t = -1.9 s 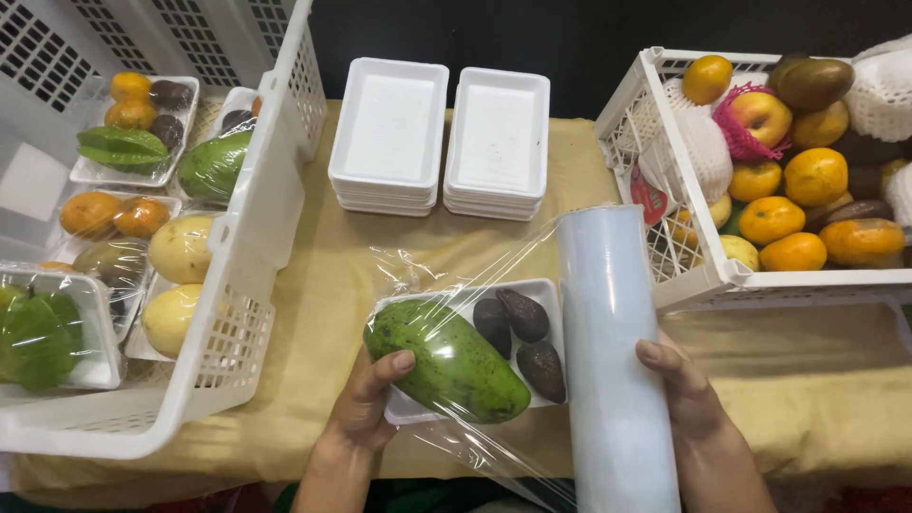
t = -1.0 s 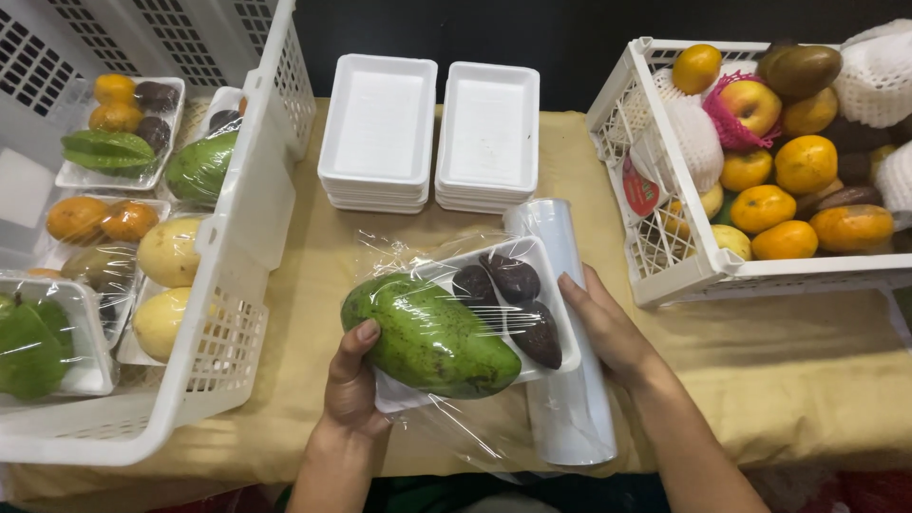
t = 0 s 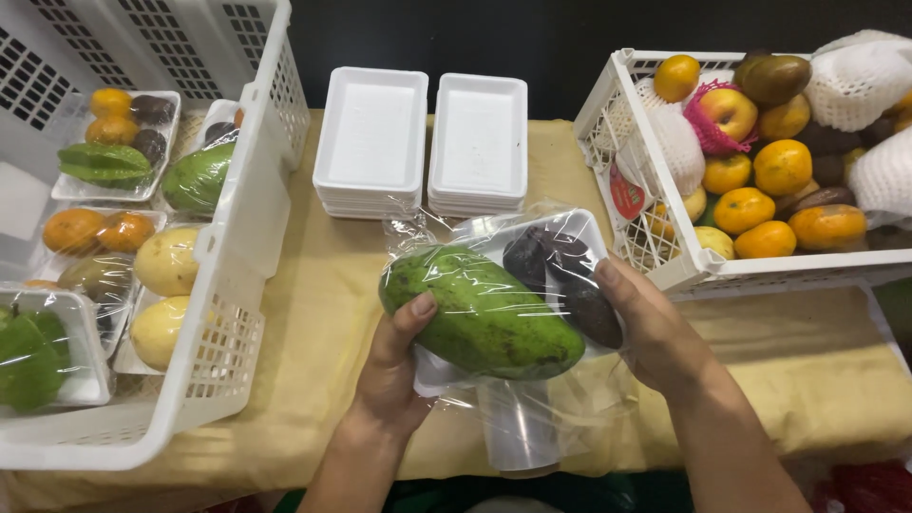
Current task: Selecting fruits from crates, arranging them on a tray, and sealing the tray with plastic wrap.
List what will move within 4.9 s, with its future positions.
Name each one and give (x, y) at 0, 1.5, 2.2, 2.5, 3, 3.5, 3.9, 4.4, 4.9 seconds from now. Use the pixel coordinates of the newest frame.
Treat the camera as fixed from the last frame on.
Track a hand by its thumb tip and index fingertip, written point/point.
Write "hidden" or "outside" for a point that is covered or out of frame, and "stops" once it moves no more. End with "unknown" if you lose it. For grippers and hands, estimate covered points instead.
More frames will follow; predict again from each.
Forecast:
foam tray with green mango and dark fruits: (506, 304) (573, 311) (583, 317) (547, 323) (529, 327) stops
roll of plastic wrap: (513, 385) (478, 358) (392, 366) (360, 365) (368, 360) (380, 366) (375, 369) (376, 374) (376, 383)
left hand: (430, 302)/(463, 270) (488, 323)/(446, 268) (363, 336)/(400, 310) (324, 346)/(395, 306) (345, 346)/(404, 292) (354, 324)/(393, 297) (361, 311)/(391, 276) (355, 323)/(395, 276) (351, 346)/(393, 287)
right hand: (601, 266)/(556, 259) (662, 298)/(629, 251) (665, 300)/(628, 259) (608, 309)/(588, 271) (589, 315)/(608, 284) (433, 266)/(422, 236) (424, 266)/(428, 267) (428, 259)/(436, 265) (433, 258)/(430, 251)

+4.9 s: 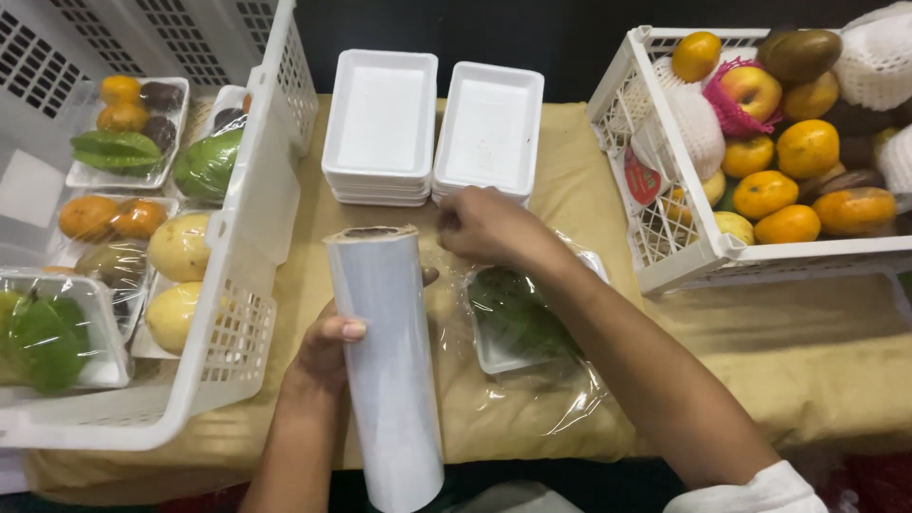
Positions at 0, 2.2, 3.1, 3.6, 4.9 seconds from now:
foam tray with green mango and dark fruits: (530, 316) (530, 316) (530, 316) (539, 314) (511, 346)
roll of plastic wrap: (388, 369) (235, 432) (660, 236) (650, 238) (675, 255)
left hand: (362, 333)/(403, 273) (317, 346)/(318, 351) (461, 316)/(447, 302) (480, 300)/(461, 315) (450, 353)/(442, 323)
right hand: (442, 243)/(439, 237) (501, 428)/(393, 389) (700, 340)/(658, 287) (687, 334)/(652, 280) (710, 362)/(656, 311)

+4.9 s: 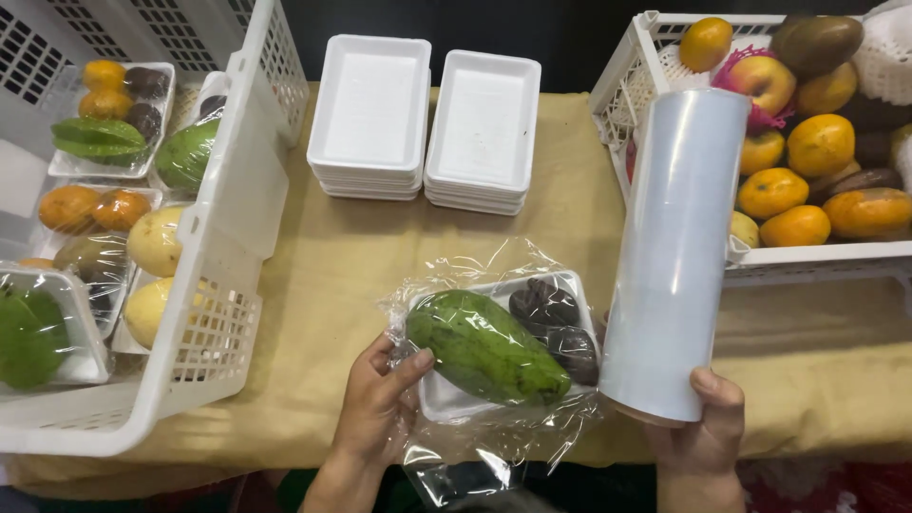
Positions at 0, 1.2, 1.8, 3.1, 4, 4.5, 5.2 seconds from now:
foam tray with green mango and dark fruits: (500, 346) (452, 354) (471, 351) (450, 304) (443, 310) (440, 309) (441, 302)
roll of plastic wrap: (674, 256) (614, 242) stops
left hand: (433, 353)/(428, 321) (361, 304)/(399, 296) (353, 261)/(407, 252) (402, 333)/(425, 276) (405, 342)/(417, 278) (404, 341)/(418, 277) (394, 336)/(417, 275)
right hand: (706, 373)/(653, 315) (606, 314)/(672, 266) (553, 378)/(534, 344) (538, 278)/(541, 262) (522, 263)/(519, 264) (517, 307)/(528, 298) (580, 303)/(572, 305)

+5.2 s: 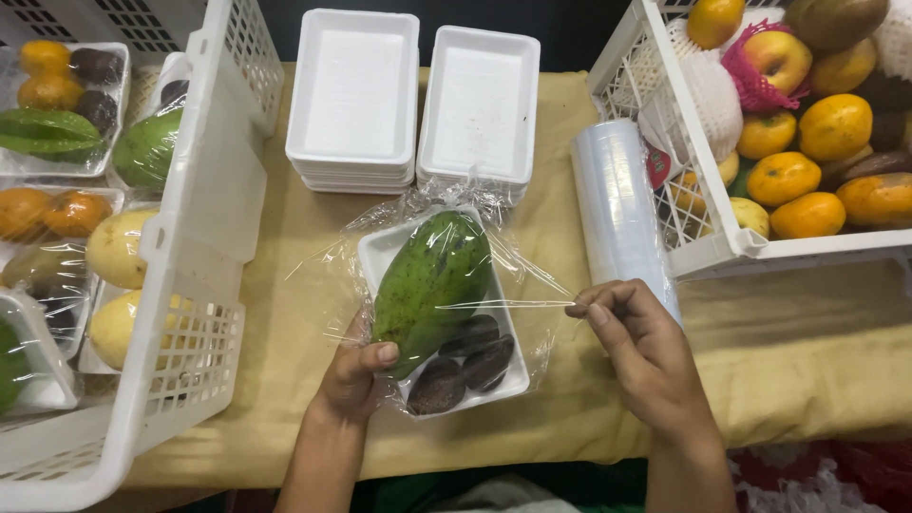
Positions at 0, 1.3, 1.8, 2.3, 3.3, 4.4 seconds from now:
foam tray with green mango and dark fruits: (443, 311) (442, 319) (444, 322) (435, 313) (470, 310) (446, 298)
left hand: (395, 352)/(414, 281) (416, 362)/(416, 283) (417, 363)/(419, 283) (405, 352)/(409, 288) (426, 346)/(460, 311) (414, 340)/(408, 279)
right hand: (595, 310)/(586, 312) (571, 259)/(550, 229) (577, 263)/(583, 213) (559, 295)/(566, 267) (505, 315)/(509, 294) (535, 375)/(534, 380)

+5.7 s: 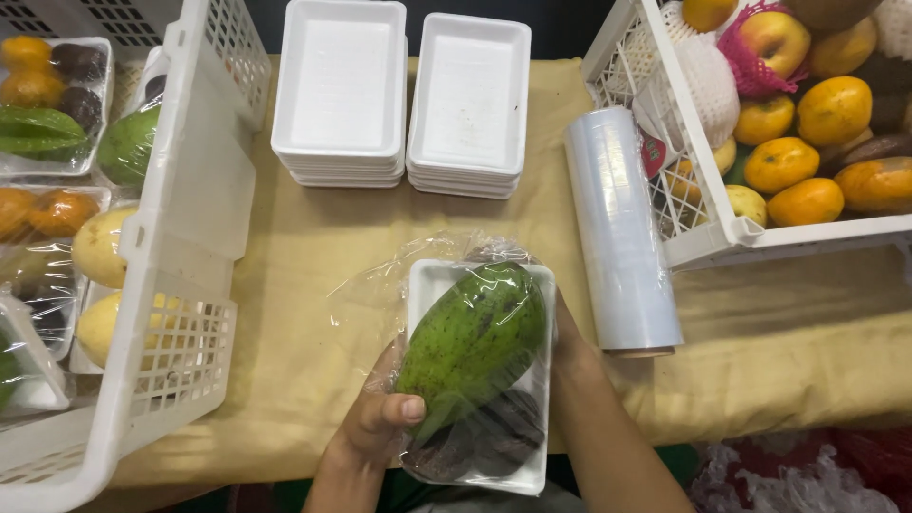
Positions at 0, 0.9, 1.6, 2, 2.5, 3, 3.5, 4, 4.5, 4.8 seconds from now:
foam tray with green mango and dark fruits: (476, 373) (471, 352) (467, 352) (463, 297) (413, 295) (419, 272) (418, 269) (417, 275) stops
left hand: (420, 408)/(454, 321) (434, 397)/(442, 313) (306, 327)/(438, 310) (394, 424)/(425, 331) (382, 318)/(370, 276) (382, 283)/(391, 254) (388, 278)/(392, 251) (389, 287)/(388, 258) (383, 304)/(383, 257) (387, 293)/(388, 260)
right hand: (516, 238)/(514, 242) (584, 344)/(523, 280) (581, 305)/(523, 299) (581, 318)/(522, 287) (549, 338)/(527, 291) (545, 264)/(534, 283) (564, 265)/(541, 272) (547, 265)/(541, 285) (567, 309)/(569, 302) (524, 318)/(523, 310)

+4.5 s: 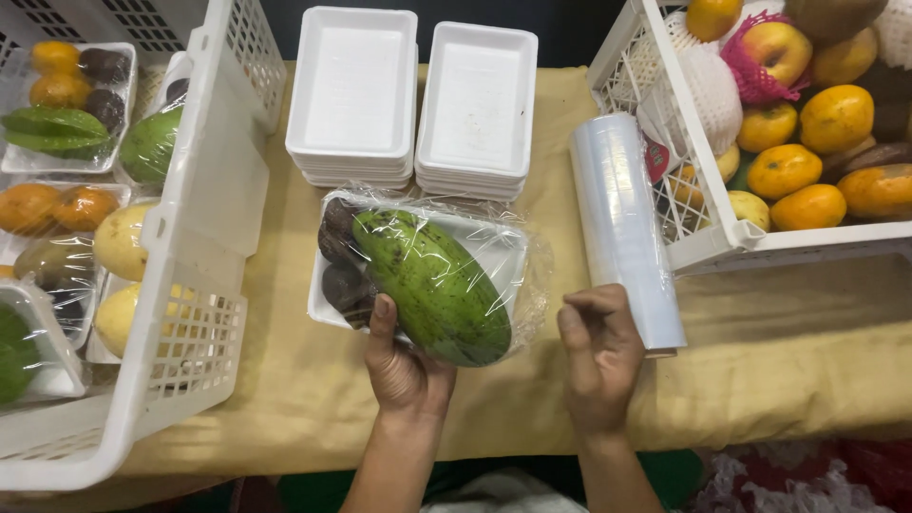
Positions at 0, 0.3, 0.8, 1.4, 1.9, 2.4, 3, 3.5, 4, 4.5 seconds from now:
foam tray with green mango and dark fruits: (419, 276) (420, 278) (416, 281) (409, 278) (414, 281) (418, 284) (432, 282) (442, 284) (424, 286) (424, 282)
left hand: (388, 300)/(389, 256) (392, 288)/(393, 258) (388, 295)/(386, 262) (385, 289)/(379, 258) (389, 293)/(386, 261) (403, 290)/(393, 262) (414, 290)/(403, 262) (424, 291)/(419, 263) (395, 292)/(403, 267) (404, 294)/(398, 264)
right hand: (568, 307)/(569, 301) (525, 316)/(524, 308) (519, 328)/(523, 310) (542, 312)/(538, 310) (535, 304)/(530, 306) (554, 289)/(550, 300) (552, 294)/(530, 317) (564, 279)/(550, 282) (549, 294)/(544, 295) (548, 287)/(523, 287)

